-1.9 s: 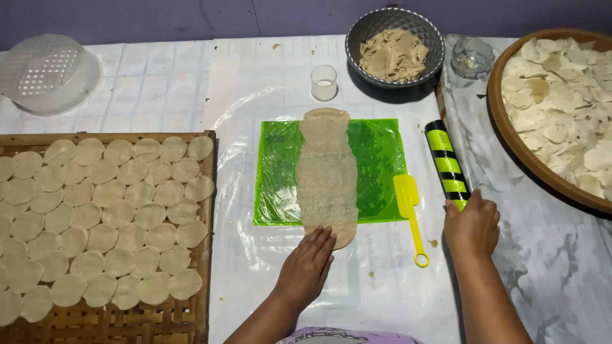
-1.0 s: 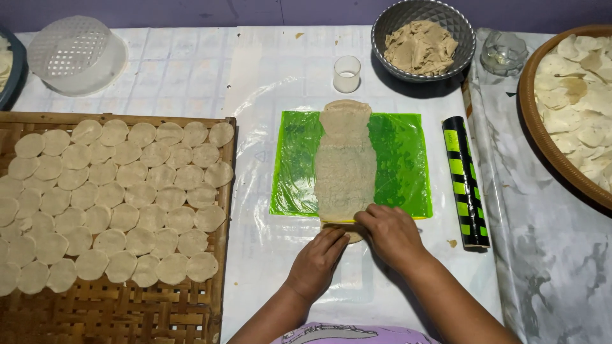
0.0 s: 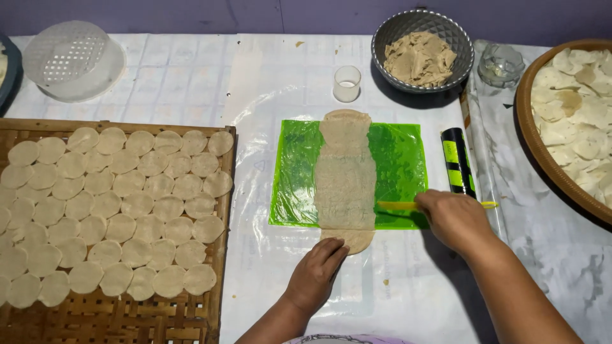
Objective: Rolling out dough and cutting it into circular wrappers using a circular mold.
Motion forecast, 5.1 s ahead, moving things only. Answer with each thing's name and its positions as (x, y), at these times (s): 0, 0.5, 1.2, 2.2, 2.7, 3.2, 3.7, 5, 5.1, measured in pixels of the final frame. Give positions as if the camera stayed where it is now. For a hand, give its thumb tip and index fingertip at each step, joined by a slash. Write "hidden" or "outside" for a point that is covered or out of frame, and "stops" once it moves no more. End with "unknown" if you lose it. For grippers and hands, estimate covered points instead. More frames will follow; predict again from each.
green and black striped rolling pin: (463, 189) (463, 189) (463, 189) (463, 189) (463, 189) (463, 189) (463, 189) (388, 172) (361, 176)
yellow plastic spatula: (430, 205) (364, 113) (423, 141) (422, 180) stops
strip of dough: hidden hidden (346, 110) (310, 127) (318, 136) (322, 146) stops
strip of dough: (351, 240) (351, 240) (351, 240) (351, 240) (351, 240) (339, 236) (320, 229) (320, 187) (319, 191)
left hand: (338, 263)/(345, 247) (339, 262)/(344, 247) (332, 192)/(338, 181) (308, 132)/(300, 124) (323, 147)/(313, 139) (301, 188)/(300, 177) (309, 217)/(324, 212) (323, 205)/(314, 191) (325, 205)/(316, 194)
right hand: (425, 212)/(421, 210) (355, 122)/(353, 118) (419, 138)/(415, 136) (410, 227)/(406, 213) (381, 244)/(379, 233) (343, 246)/(346, 241) (331, 224)/(331, 219) (404, 207)/(416, 177) (380, 205)/(385, 175)

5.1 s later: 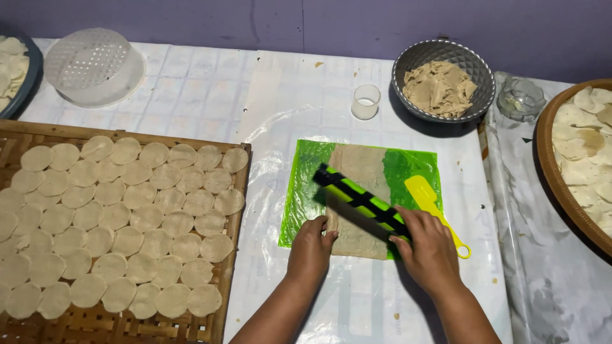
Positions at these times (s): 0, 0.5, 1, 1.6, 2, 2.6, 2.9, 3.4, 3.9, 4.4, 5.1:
green and black striped rolling pin: (373, 205) (342, 200) (338, 208) (345, 250) (344, 219) (350, 183) (344, 181) (348, 157) (347, 154) (350, 145) (345, 223)
left hand: (334, 232)/(326, 219) (312, 175)/(305, 152) (303, 192)/(295, 171) (293, 264)/(302, 233) (314, 220)/(305, 192) (326, 144)/(314, 126) (314, 180)/(305, 155) (324, 122)/(311, 106) (320, 128)/(313, 115) (337, 122)/(318, 108) (344, 132)/(335, 114)
right hand: (392, 238)/(399, 207) (358, 183)/(368, 166) (355, 189)/(366, 165) (363, 266)/(358, 236) (355, 233)/(368, 203) (359, 152)/(371, 132) (345, 191)/(369, 164) (353, 127)/(369, 117) (346, 145)/(368, 128) (353, 155)/(356, 133) (375, 210)/(387, 191)

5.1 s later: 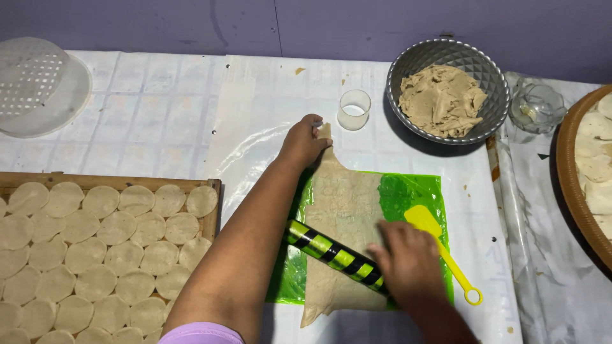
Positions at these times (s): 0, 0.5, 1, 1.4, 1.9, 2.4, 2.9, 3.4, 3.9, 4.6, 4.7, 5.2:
green and black striped rolling pin: (337, 256) (323, 278) (323, 278) (323, 278) (305, 284) (391, 252) (397, 274) (397, 274) (397, 274) (397, 274) (397, 274) (349, 262)
yellow plastic spatula: (441, 250) (450, 232) (365, 168) (421, 189) (432, 192) (432, 192) (437, 200) (366, 297) (353, 309) (465, 260) stops
triangular dough scrap: hidden hidden (324, 147) (324, 156) (281, 205) (312, 273) (303, 293) (303, 293) (303, 293) (303, 293) (303, 293) hidden
small dough scrap: hidden hidden hidden hidden hidden hidden hidden (314, 305) (312, 310) (313, 250) (314, 243) (309, 252)
left hand: (331, 144)/(319, 123) (324, 148)/(320, 131) (322, 146)/(319, 132) (321, 146)/(322, 138) (278, 175)/(279, 150) (311, 232)/(307, 223) (306, 296)/(300, 280) (306, 326)/(306, 313) (314, 335)/(305, 320) (305, 251)/(305, 243) (307, 247)/(307, 239) (271, 255)/(269, 227)
right hand: (371, 247)/(383, 223) (443, 229)/(444, 221) (364, 172)/(356, 166) (420, 193)/(417, 185) (328, 316)/(321, 272) (399, 293)/(415, 257) (436, 201)/(438, 190) (368, 303)/(367, 294) (349, 313)/(351, 310) (463, 267)/(470, 250) (450, 268)/(459, 251) (371, 287)/(373, 247)

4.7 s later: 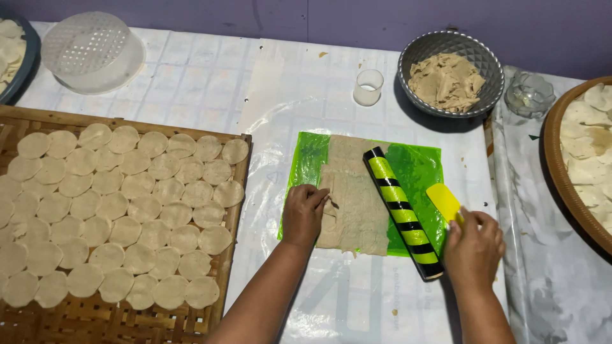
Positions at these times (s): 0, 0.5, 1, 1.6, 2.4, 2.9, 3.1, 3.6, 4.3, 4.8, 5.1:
green and black striped rolling pin: (402, 212) (362, 202) (350, 195) (349, 182) (344, 212) (339, 234) (337, 249) (351, 220) (351, 168) (349, 160) (348, 153)
left hand: (325, 198)/(326, 191) (297, 193)/(297, 169) (311, 164)/(307, 146) (308, 145)/(301, 122) (307, 177)/(299, 149) (302, 218)/(296, 192) (300, 249)/(294, 219) (295, 221)/(308, 198) (323, 133)/(313, 114) (315, 122)/(311, 105) (318, 137)/(311, 119)
right hand: (450, 227)/(459, 213) (379, 231)/(383, 195) (356, 186)/(364, 164) (356, 159)/(362, 139) (364, 180)/(371, 160) (360, 223)/(366, 196) (356, 253)/(364, 222) (386, 240)/(379, 212) (365, 145)/(375, 126) (367, 157)/(376, 137) (347, 163)/(368, 134)

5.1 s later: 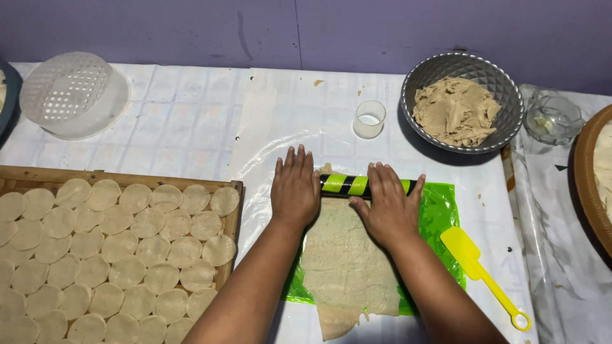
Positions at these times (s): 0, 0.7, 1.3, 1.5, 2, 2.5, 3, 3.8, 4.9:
green and black striped rolling pin: (352, 186) (358, 208) (355, 183) (355, 174) (354, 187) (355, 258) (357, 311) (432, 274) (432, 274)
yellow plastic spatula: (483, 274) (483, 274) (483, 274) (483, 274) (483, 274) (483, 274) (483, 274) (487, 269) (422, 323)
left hand: (317, 173)/(309, 153) (316, 194)/(307, 168) (321, 146)/(312, 127) (321, 135)/(310, 117) (280, 151)/(270, 125) (319, 217)/(305, 183) (315, 307)/(305, 273) outside/(342, 328) outside/(343, 331)
right hand: (352, 200)/(373, 166) (367, 226)/(367, 196) (361, 160)/(366, 140) (364, 143)/(377, 137) (372, 210)/(384, 183) (369, 233)/(381, 202) (377, 321)/(386, 281) (484, 264)/(508, 255) (417, 324)/(406, 313)

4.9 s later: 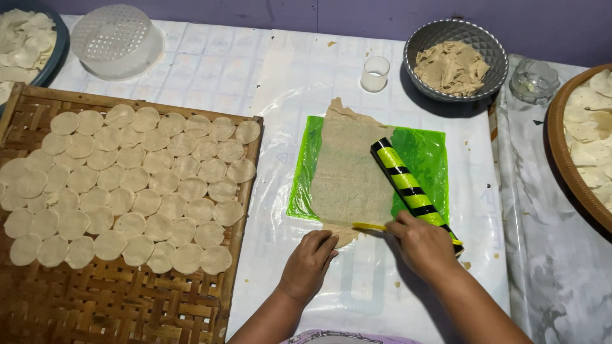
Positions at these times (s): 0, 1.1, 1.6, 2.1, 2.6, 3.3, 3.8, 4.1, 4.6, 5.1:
yellow plastic spatula: (402, 232) (370, 119) (452, 154) (464, 204) stops
ragged dough scraps: hidden hidden (346, 110) (357, 116) (370, 94) (347, 234) (339, 236) (310, 221) (314, 177) hidden
left hand: (337, 255)/(335, 237) (333, 257)/(333, 241) (320, 203)/(323, 194) (339, 112)/(345, 93) (361, 93)/(360, 93) (338, 247)/(339, 233) (327, 235)/(330, 232) (283, 213)/(300, 211) (307, 174)/(306, 165) (321, 161)/(317, 139)
right hand: (397, 234)/(389, 227) (359, 121)/(357, 119) (441, 151)/(445, 143) (452, 217)/(465, 198) (433, 231)/(438, 212) (422, 239)/(435, 215) stops

